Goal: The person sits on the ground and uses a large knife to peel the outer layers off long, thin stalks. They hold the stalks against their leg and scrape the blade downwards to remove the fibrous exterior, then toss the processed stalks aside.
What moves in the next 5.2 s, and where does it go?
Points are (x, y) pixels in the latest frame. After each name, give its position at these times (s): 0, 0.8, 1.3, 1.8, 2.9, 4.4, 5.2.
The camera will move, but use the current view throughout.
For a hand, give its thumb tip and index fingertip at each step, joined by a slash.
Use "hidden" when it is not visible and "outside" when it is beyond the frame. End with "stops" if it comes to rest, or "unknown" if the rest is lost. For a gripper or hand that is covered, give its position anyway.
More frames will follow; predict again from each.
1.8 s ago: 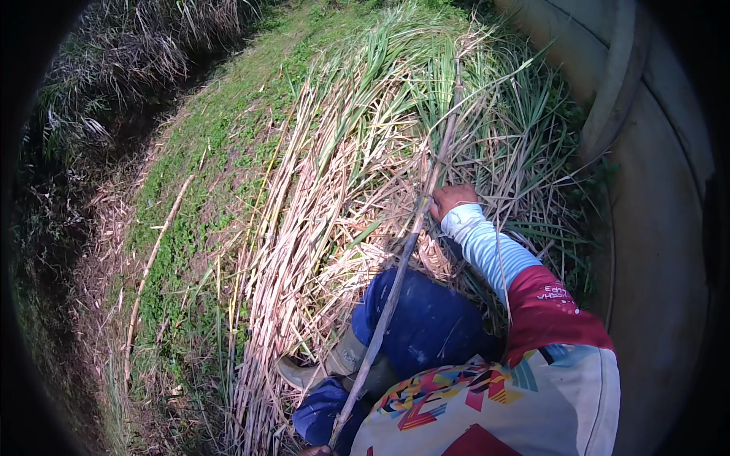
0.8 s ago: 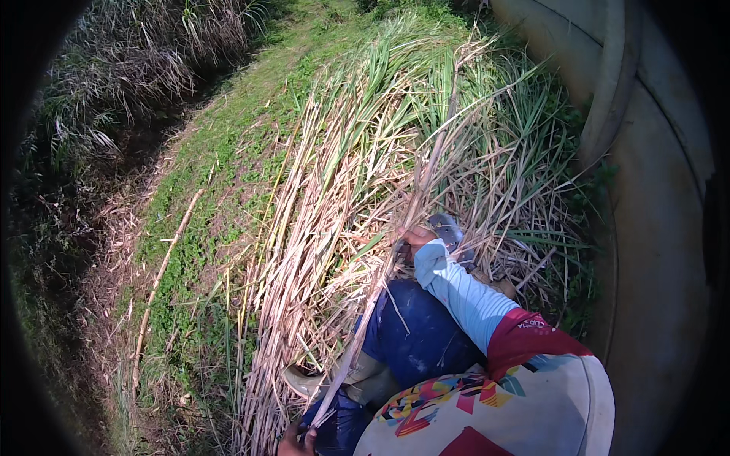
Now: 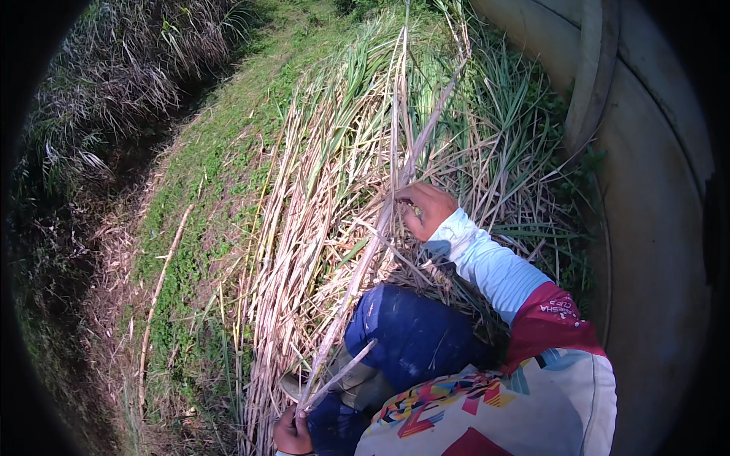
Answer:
long thin cane stalk: (372, 251) (373, 252) (380, 252) (326, 254) (366, 274) (402, 265) (400, 248)
large knife with wooden handle: (430, 248) (430, 248) (430, 248) (430, 248) (430, 248) (430, 248) (442, 235)
left hand: (299, 414)/(295, 406) (302, 432)/(304, 434) (320, 442)/(329, 449) outside (304, 423)/(304, 417) (331, 415)/(338, 423) (354, 380)/(348, 390)
right hand: (408, 213)/(402, 197) (405, 208)/(407, 195) (392, 236)/(399, 239) (430, 250)/(427, 246) (326, 398)/(323, 390) (502, 303)/(500, 282) (472, 288)/(476, 273)

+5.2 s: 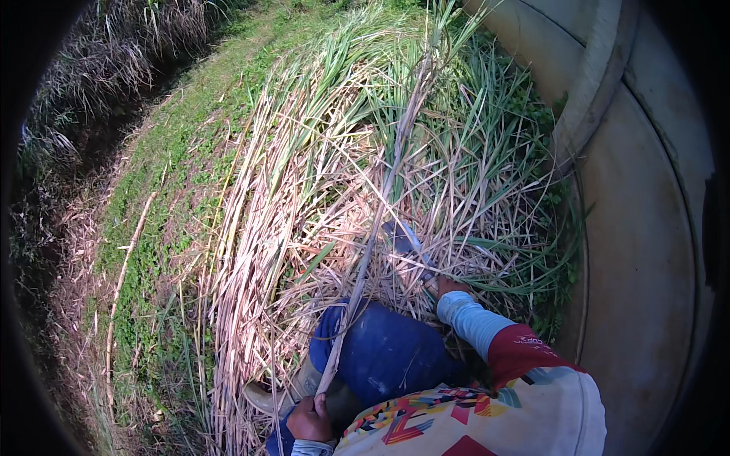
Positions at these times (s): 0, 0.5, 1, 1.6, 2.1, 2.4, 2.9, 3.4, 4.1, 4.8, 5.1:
long thin cane stalk: (367, 256) (390, 241) (410, 244) (376, 251) (374, 251) (377, 252) (356, 263) (353, 268) (347, 294) (342, 296) (324, 289)
large knife with wooden handle: (417, 255) (447, 261) (467, 258) (430, 136) (412, 175) (413, 171) (414, 168) (416, 165) (415, 199) (419, 137) (439, 202)
left hand: (321, 396)/(315, 405) (361, 362)/(351, 346) (345, 390)/(351, 391) (332, 388)/(326, 386) (312, 386)/(312, 373) (317, 384)/(318, 370) (288, 367)/(292, 343) (282, 371)/(284, 343) (283, 384)/(286, 357) (278, 417)/(276, 398) (263, 430)/(263, 418)
right hand: (441, 297)/(445, 280) (448, 307)/(445, 295) (471, 309)/(471, 302) (453, 204)/(455, 186) (429, 205)/(440, 200) (433, 210)/(443, 205) (430, 40)/(434, 29) (439, 203)/(446, 195) (437, 231)/(446, 220) (437, 193)/(444, 175) (449, 251)/(459, 238)

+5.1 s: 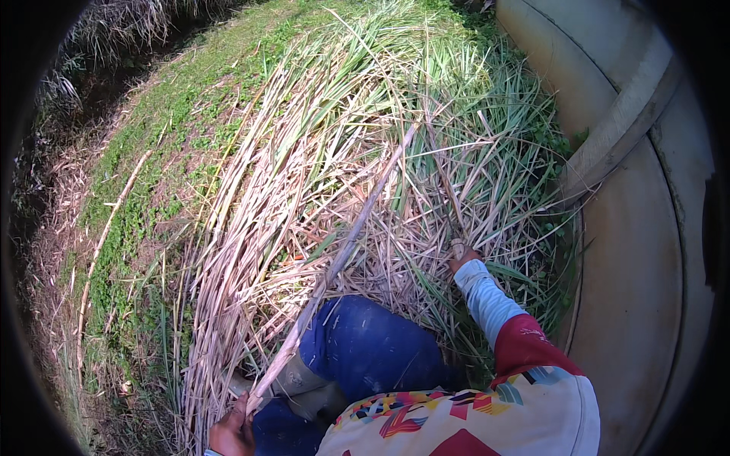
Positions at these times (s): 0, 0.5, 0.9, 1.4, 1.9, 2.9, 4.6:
long thin cane stalk: (327, 280) (303, 263) (296, 268) (311, 310) (245, 436) outside (289, 367)
large knife with wooden handle: (454, 211) (485, 229) (509, 243) (417, 261) (413, 267) (403, 283) (403, 283)
left hand: (245, 421)/(245, 407) (236, 416)/(230, 394) (240, 408)/(236, 394) (252, 425)/(242, 410) (276, 429)/(267, 416) (224, 419)/(183, 399) outside
right hand: (452, 260)/(464, 249) (502, 209)/(512, 203) (493, 283)/(508, 276) (431, 279)/(447, 257) (370, 301)/(348, 288) outside/(245, 27) (292, 348)/(293, 357)

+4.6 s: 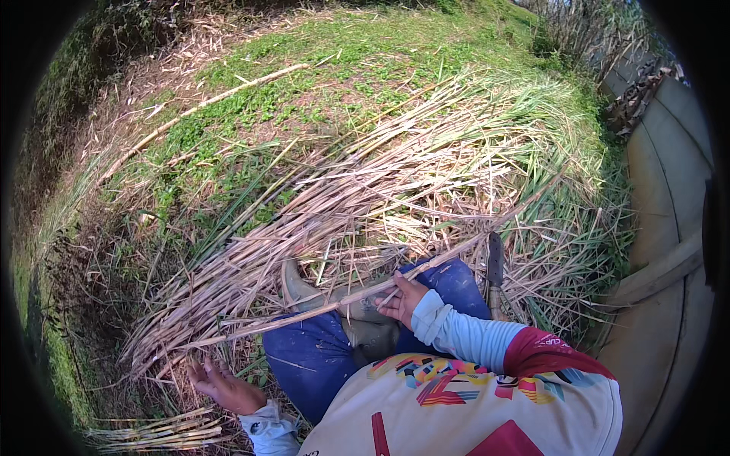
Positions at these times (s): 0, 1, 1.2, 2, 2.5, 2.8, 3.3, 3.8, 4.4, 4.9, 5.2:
long thin cane stalk: (382, 286) (284, 319) (287, 331) (245, 322) (298, 309) (303, 294) (284, 288) (294, 286) (307, 286) (294, 290) (293, 287)
left hand: (204, 361)/(190, 357) (228, 328)/(230, 312) (233, 334)/(235, 319) (246, 327)/(253, 318) (237, 314)/(246, 311) (238, 302)/(248, 300) (254, 292)/(262, 291) (262, 293)/(266, 291) stops
right hand: (401, 272)/(391, 280) (425, 341)/(419, 328) (323, 357)/(306, 326) (238, 323)/(240, 318) (263, 272)/(271, 277) (278, 271)/(279, 271) (277, 295)/(278, 288) (282, 278)/(292, 280) (278, 288)/(288, 297) (277, 287)/(289, 292) (290, 264)/(302, 265)

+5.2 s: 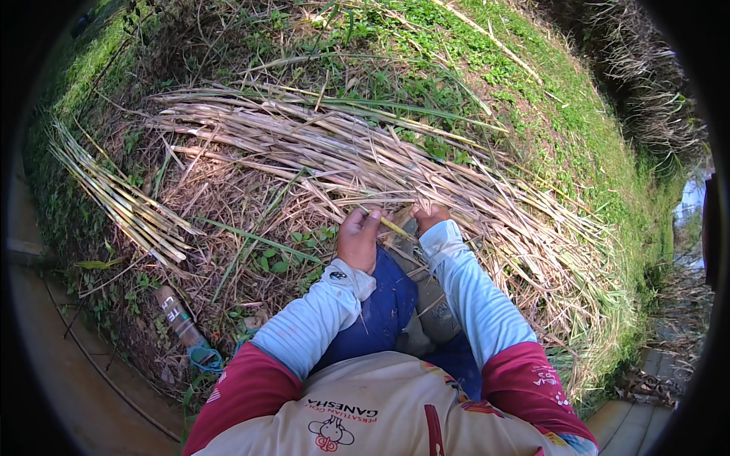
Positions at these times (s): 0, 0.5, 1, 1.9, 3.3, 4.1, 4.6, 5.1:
long thin cane stalk: (415, 242) (458, 281) (482, 315) (462, 296) (532, 362) (514, 357) (536, 377) (541, 379)
large knife with wooden handle: hidden hidden hidden hidden (495, 374) (483, 415) (503, 351) (512, 360)
left hand: (377, 212)/(381, 211) (382, 212)/(381, 219) (381, 218)/(374, 231) (384, 229)/(385, 237) (480, 333)/(469, 330) (460, 331)/(450, 331) (502, 362)/(492, 363) (503, 365)/(501, 363)
right hand: (413, 209)/(417, 218) (496, 279)/(510, 273) (398, 259)/(403, 246) (480, 257)/(485, 248) (470, 387)/(484, 388) (472, 407)/(477, 409) (475, 408)/(490, 400) (476, 407)/(491, 403)

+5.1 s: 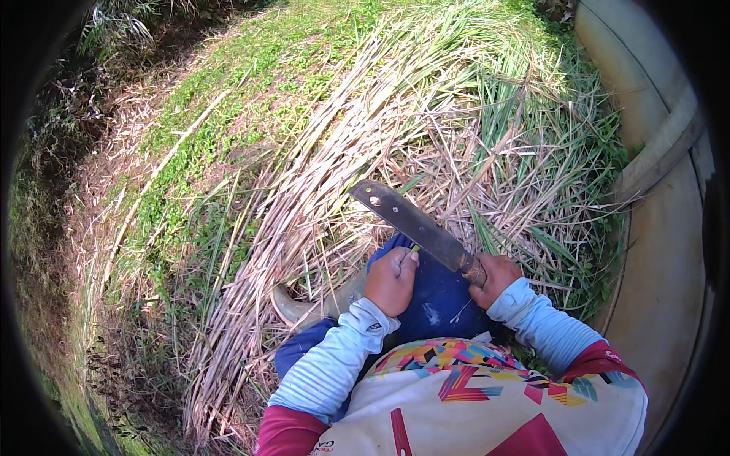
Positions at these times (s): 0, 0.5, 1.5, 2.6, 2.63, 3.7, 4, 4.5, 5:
long thin cane stalk: (462, 194) (463, 183) (468, 197) (469, 195) (469, 196) (475, 195) (481, 189) (480, 183) (487, 180)
large knife with wooden handle: (424, 233) (416, 244) (429, 268) (431, 269) (440, 259) (445, 268) (506, 196) (435, 245) (496, 184)
left hand: (412, 260)/(414, 257) (402, 249)/(400, 255) (417, 264)/(413, 260) (416, 269)/(416, 273) (416, 268)/(417, 272) (423, 272)/(416, 279) (421, 270)/(414, 274) (424, 246)/(424, 246) (430, 248)/(435, 260)
right hand: (472, 287)/(475, 266) (472, 288)/(472, 268) (485, 303)/(485, 285) (489, 290)/(489, 276) (491, 285)/(492, 272) (505, 284)/(507, 272) (510, 244)/(514, 241) (481, 284)/(487, 268) (505, 244)/(510, 231)

